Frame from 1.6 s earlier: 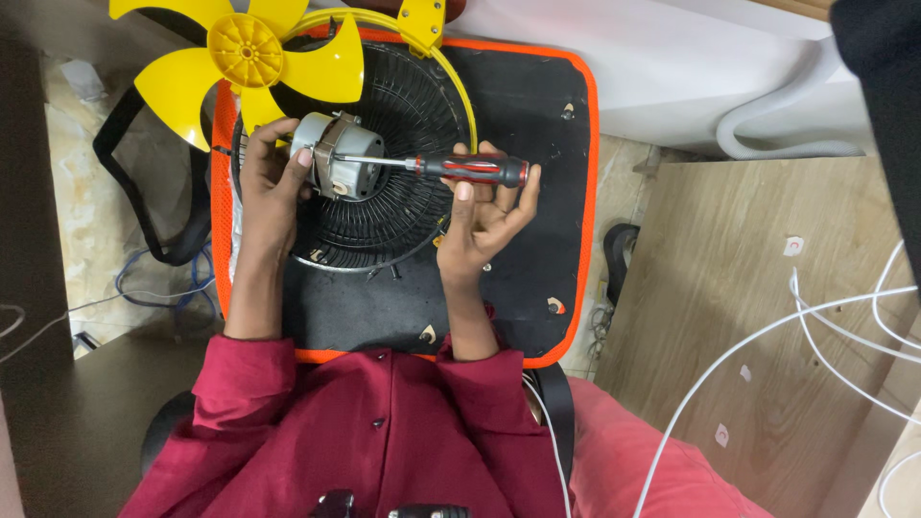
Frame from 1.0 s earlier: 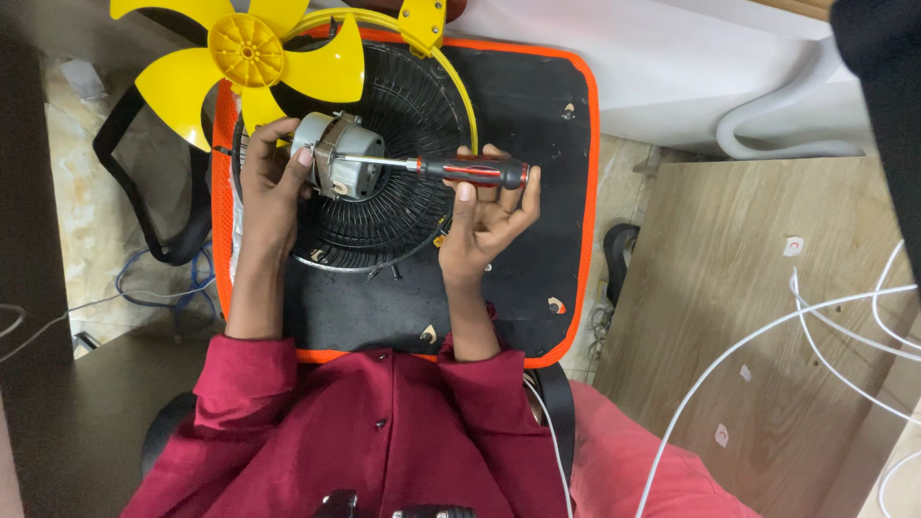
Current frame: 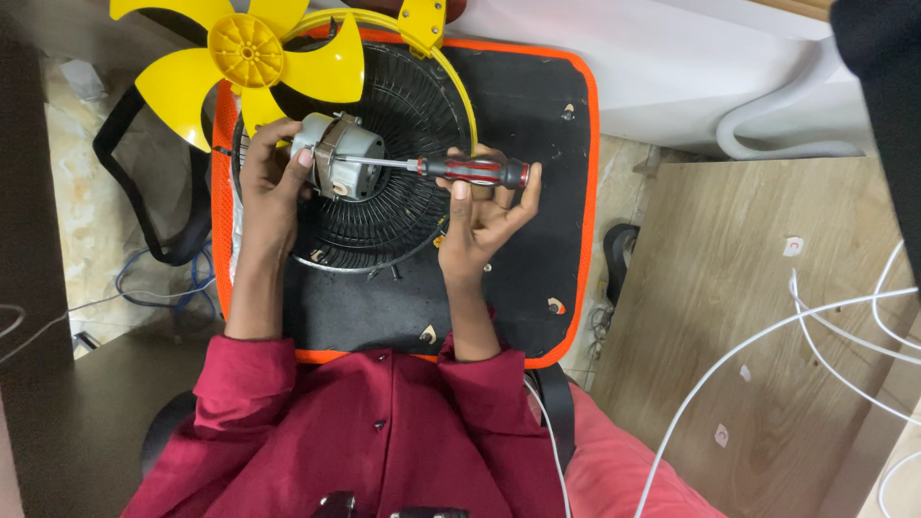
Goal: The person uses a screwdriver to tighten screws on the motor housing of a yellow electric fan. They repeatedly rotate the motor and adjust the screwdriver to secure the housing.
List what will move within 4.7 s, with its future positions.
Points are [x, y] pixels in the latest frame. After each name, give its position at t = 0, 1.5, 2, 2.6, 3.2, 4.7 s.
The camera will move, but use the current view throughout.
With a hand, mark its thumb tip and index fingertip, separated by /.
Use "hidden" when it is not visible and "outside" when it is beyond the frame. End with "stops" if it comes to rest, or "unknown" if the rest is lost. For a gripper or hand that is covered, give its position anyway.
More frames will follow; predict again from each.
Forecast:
left hand: [310, 155]/[298, 128] [312, 155]/[297, 124] [312, 154]/[297, 123] [312, 155]/[313, 146] [313, 155]/[313, 144] [306, 154]/[303, 137]
right hand: [460, 188]/[530, 168] [467, 185]/[539, 164] [465, 187]/[533, 165] [469, 181]/[536, 161] [466, 182]/[532, 162] [459, 173]/[532, 148]

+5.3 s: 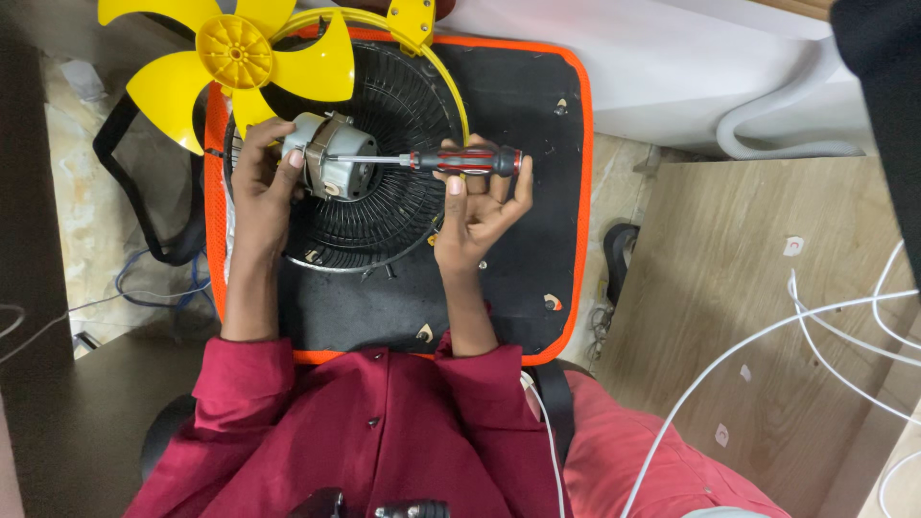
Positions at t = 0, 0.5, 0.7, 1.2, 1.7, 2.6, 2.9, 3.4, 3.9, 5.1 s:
left hand: [301, 154]/[291, 129] [302, 156]/[300, 137] [303, 156]/[303, 139] [304, 157]/[305, 142] [304, 155]/[303, 134] [305, 155]/[306, 144] stops
right hand: [452, 182]/[522, 161] [456, 175]/[526, 156] [457, 181]/[522, 156] [458, 174]/[530, 149] [459, 182]/[528, 157] [457, 180]/[527, 162] [459, 177]/[527, 159] [459, 180]/[524, 160] [459, 183]/[524, 161] [450, 185]/[519, 184]

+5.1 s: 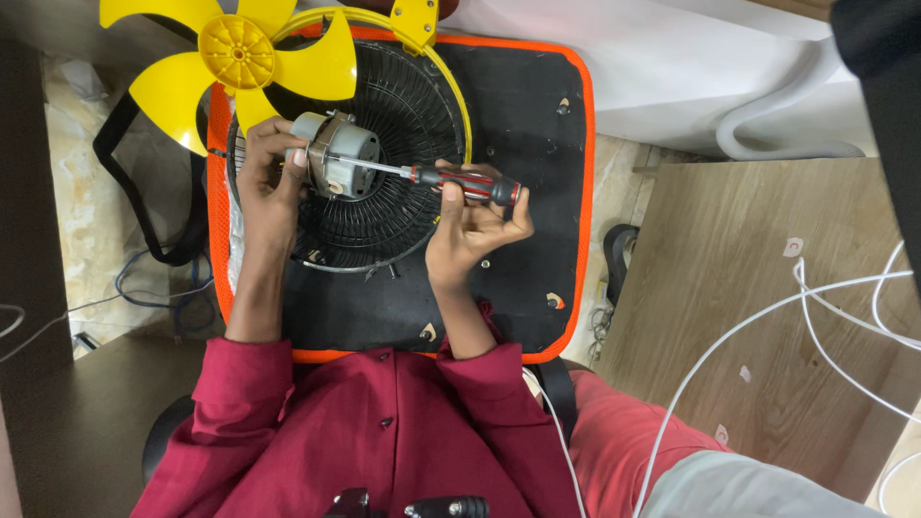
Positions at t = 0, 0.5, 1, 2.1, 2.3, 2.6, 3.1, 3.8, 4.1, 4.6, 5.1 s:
red and black screwdriver: [430, 176] [432, 175] [433, 173] [436, 157] [397, 149] stops
silver fan motor: [334, 154] [334, 155] [335, 156] [338, 153] [338, 152] [340, 152] [340, 152] [337, 151] [328, 158] [339, 157] [353, 155]
left hand: [305, 152]/[303, 145] [304, 152]/[304, 145] [304, 154]/[304, 149] [365, 189]/[304, 136] [360, 187]/[304, 135] [363, 188]/[310, 135] [364, 189]/[311, 138] [359, 189]/[306, 138] [358, 196]/[296, 155] [366, 196]/[303, 131] [265, 145]/[268, 127]
right hand: [450, 185]/[519, 183] [441, 192]/[518, 186] [442, 190]/[514, 181] [420, 166]/[466, 117] [425, 166]/[429, 164] [675, 442]/[641, 436] outside [381, 156]/[402, 128] [357, 172]/[371, 134] [346, 222]/[368, 121] [355, 200]/[380, 119]

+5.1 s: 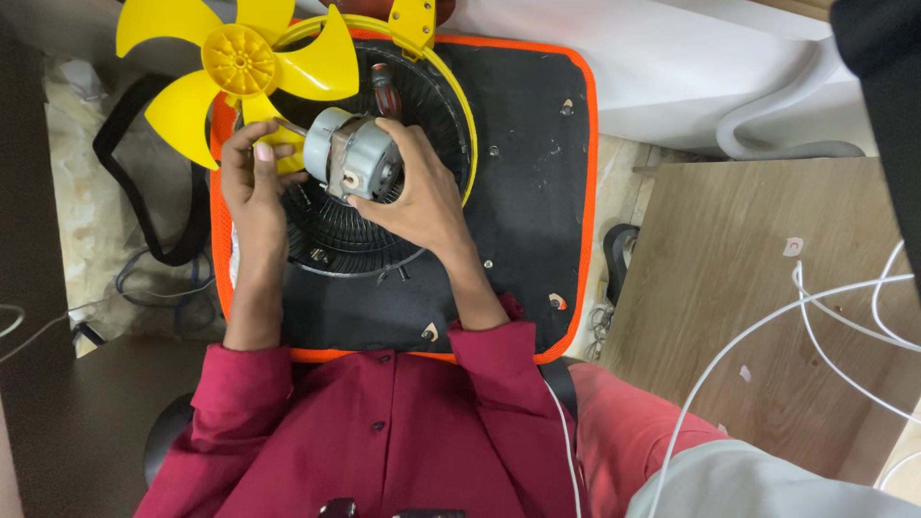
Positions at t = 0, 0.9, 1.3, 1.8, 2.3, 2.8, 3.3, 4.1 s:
red and black screwdriver: [389, 105] [389, 105] [389, 105] [387, 113] [405, 121] [410, 152] [382, 166] [446, 151]
silver fan motor: [351, 155] [325, 170] [348, 159] [297, 181] [315, 177] [324, 169] [328, 168] [333, 151]
left hand: [263, 147]/[267, 128] [271, 162]/[281, 130] [295, 187]/[313, 133] [265, 196]/[277, 134] [304, 189]/[269, 147] [317, 177]/[278, 138] [324, 175]/[295, 165] [340, 159]/[306, 155]
right hand: [354, 201]/[378, 119] [340, 223]/[363, 123] [343, 215]/[372, 136] [373, 141]/[389, 100] [395, 126]/[434, 69] [412, 135]/[456, 90] [376, 165]/[397, 102] [482, 143]/[538, 118]

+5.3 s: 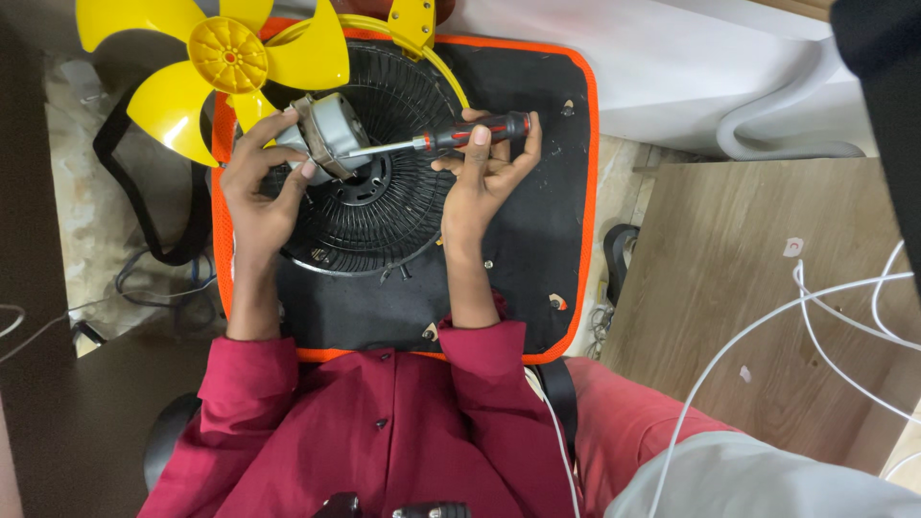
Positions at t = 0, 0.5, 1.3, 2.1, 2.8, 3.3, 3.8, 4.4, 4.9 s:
red and black screwdriver: [440, 140] [426, 127] [425, 121] [424, 121] [425, 126] [426, 126] [446, 130] [426, 137] [427, 137]
silver fan motor: [324, 138] [323, 138] [322, 137] [320, 137] [322, 138] [322, 137] [319, 139] [329, 174] [330, 174]
left hand: [310, 167]/[301, 159] [308, 164]/[299, 155] [307, 164]/[297, 155] [304, 166]/[293, 158] [304, 168]/[297, 160] [305, 165]/[297, 157] [283, 130]/[281, 107] [293, 151]/[299, 143] [292, 150]/[300, 143]
right hand: [481, 131]/[530, 112] [466, 117]/[517, 97] [468, 119]/[520, 87] [448, 126]/[510, 92] [441, 119]/[512, 87] [436, 125]/[513, 90] [476, 126]/[535, 102] [451, 138]/[518, 111] [451, 138]/[518, 113]

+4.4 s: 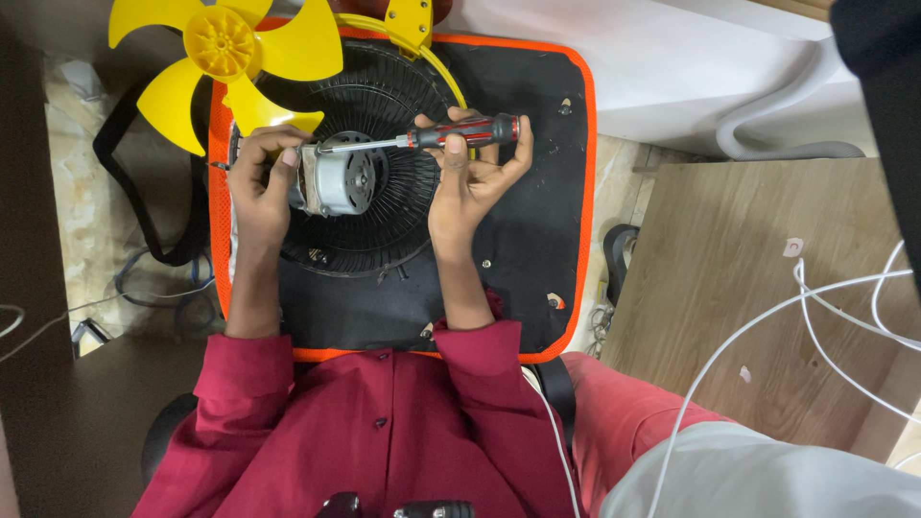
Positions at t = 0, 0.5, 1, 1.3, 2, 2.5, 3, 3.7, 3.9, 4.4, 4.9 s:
red and black screwdriver: [426, 138] [427, 138] [430, 137] [423, 138] [419, 140] [405, 139] [410, 136] [374, 179] stops
yellow fan blade: [220, 43] [220, 43] [220, 43] [220, 43] [220, 43] [220, 43] [220, 43] [220, 43] [229, 48] [214, 36] [241, 63]
left hand: [293, 152]/[300, 144] [292, 152]/[300, 144] [278, 147]/[289, 146] [282, 152]/[289, 149] [286, 149]/[296, 148] [278, 147]/[285, 146] [285, 149]/[292, 148] [277, 110]/[279, 110] [275, 105]/[227, 55] [244, 98]/[246, 75] [253, 90]/[246, 111]
right hand: [451, 140]/[518, 113] [451, 139]/[518, 114] [456, 140]/[521, 115] [450, 141]/[517, 116] [444, 143]/[512, 119] [425, 147]/[500, 119] [423, 151]/[502, 120] [327, 199]/[352, 117] [331, 201]/[356, 119] [334, 203]/[359, 121] [332, 209]/[354, 127]

